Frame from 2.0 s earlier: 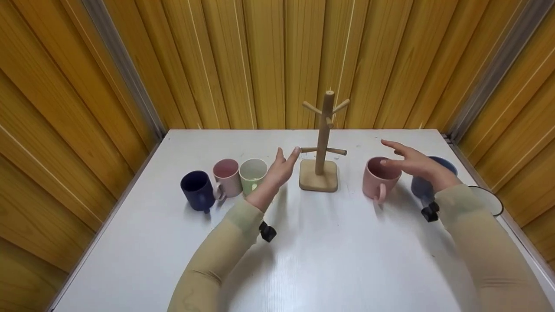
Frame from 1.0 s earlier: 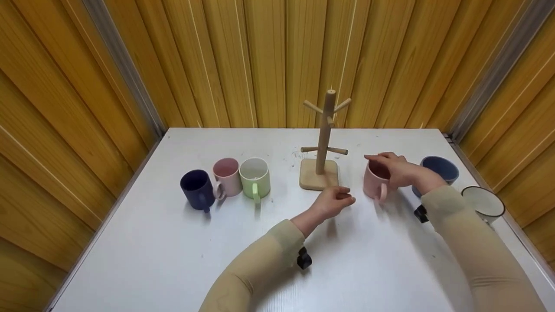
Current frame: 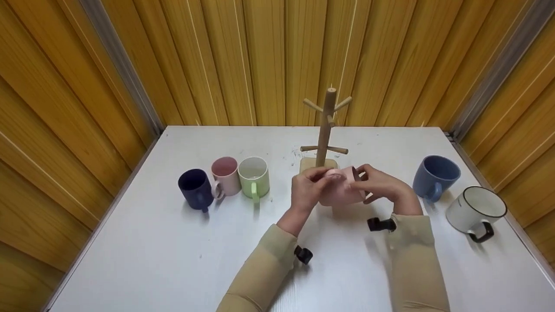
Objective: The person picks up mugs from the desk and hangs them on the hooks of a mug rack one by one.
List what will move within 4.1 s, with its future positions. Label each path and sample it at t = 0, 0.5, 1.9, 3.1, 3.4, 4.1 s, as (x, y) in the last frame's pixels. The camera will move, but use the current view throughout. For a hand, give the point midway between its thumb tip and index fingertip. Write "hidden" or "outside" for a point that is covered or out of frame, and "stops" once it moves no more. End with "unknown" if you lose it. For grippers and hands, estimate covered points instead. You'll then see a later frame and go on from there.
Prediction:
salmon pink mug: (340, 187) (317, 181) (314, 168) (305, 161) stops
left hand: (339, 175) (312, 162) (298, 169) (304, 156) (310, 149) (310, 143)
right hand: (355, 182) (329, 182) (325, 172) (347, 152) (344, 152) (334, 165)

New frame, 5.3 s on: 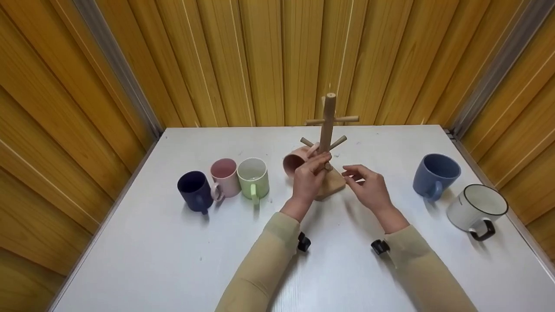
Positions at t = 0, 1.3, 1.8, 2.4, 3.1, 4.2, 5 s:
steel blue mug: (436, 176) (428, 178) (409, 175) (358, 188) (340, 182) (327, 179) (326, 178)
left hand: (334, 163) (334, 163) (334, 163) (330, 166) (332, 187) (325, 185) (316, 189)
right hand: (349, 176) (438, 172) (419, 174) (372, 185) (357, 175) (345, 172) (345, 174)

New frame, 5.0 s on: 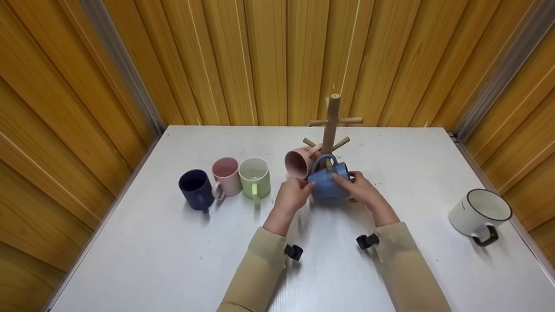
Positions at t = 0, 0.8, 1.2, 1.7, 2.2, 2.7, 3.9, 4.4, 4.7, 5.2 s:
steel blue mug: (330, 181) (305, 164) stops
white mug with black handle: (480, 213) (480, 213) (480, 213) (480, 213) (480, 213) (480, 213) (480, 213) (480, 213) (477, 212) (468, 216)
left hand: (317, 190) (338, 167) (332, 167) (318, 160) (314, 149) (316, 143) (341, 168) stops
right hand: (347, 176) (348, 144) (354, 148) (356, 159) (346, 171) (336, 173) (409, 186) (477, 203) (489, 210) (482, 211)

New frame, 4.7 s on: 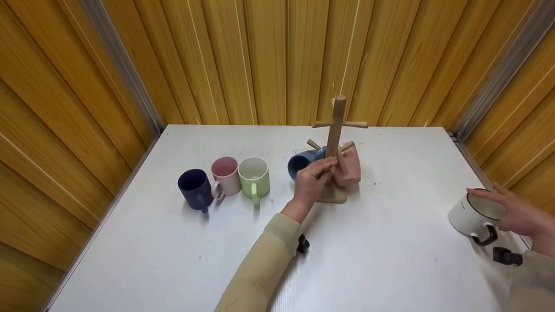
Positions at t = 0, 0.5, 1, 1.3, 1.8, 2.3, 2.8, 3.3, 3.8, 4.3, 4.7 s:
white mug with black handle: (475, 213) (468, 217) (452, 214) (417, 204) (367, 195) (348, 186) (341, 188) (336, 185) (334, 186) (334, 186) (327, 187)
left hand: (341, 168) (341, 168) (341, 168) (341, 168) (328, 170) (340, 190) (333, 192) (329, 191) (326, 191) (323, 195) (303, 185)
right hand: (488, 210) (481, 211) (454, 202) (421, 193) (380, 183) (363, 174) (352, 179) (351, 178) (349, 181) (349, 182) (363, 167)

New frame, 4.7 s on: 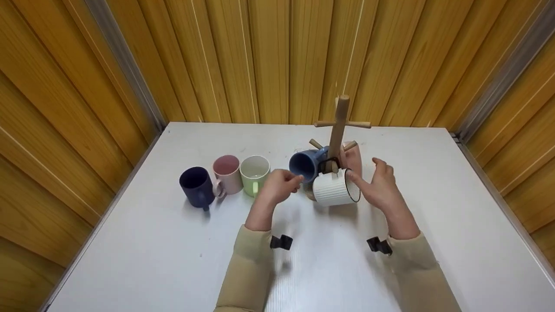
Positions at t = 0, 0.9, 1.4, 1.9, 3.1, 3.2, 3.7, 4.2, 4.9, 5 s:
light green ribbed mug: (255, 175) (257, 174) (265, 184) (275, 185) (318, 151) (318, 150) (321, 151) (320, 151) (327, 152) (327, 152)
wooden mug rack: (335, 146) (335, 146) (335, 146) (335, 146) (335, 146) (335, 146) (335, 146) (335, 146) (338, 131) (337, 131)
left hand: (305, 184) (261, 193) (259, 183) (272, 174) (303, 155) (304, 155) (305, 157) (301, 154) (327, 124) (328, 123)
right hand: (366, 167) (286, 178) (276, 181) (283, 188) (335, 151) (334, 151) (334, 151) (337, 151) (359, 124) (360, 124)

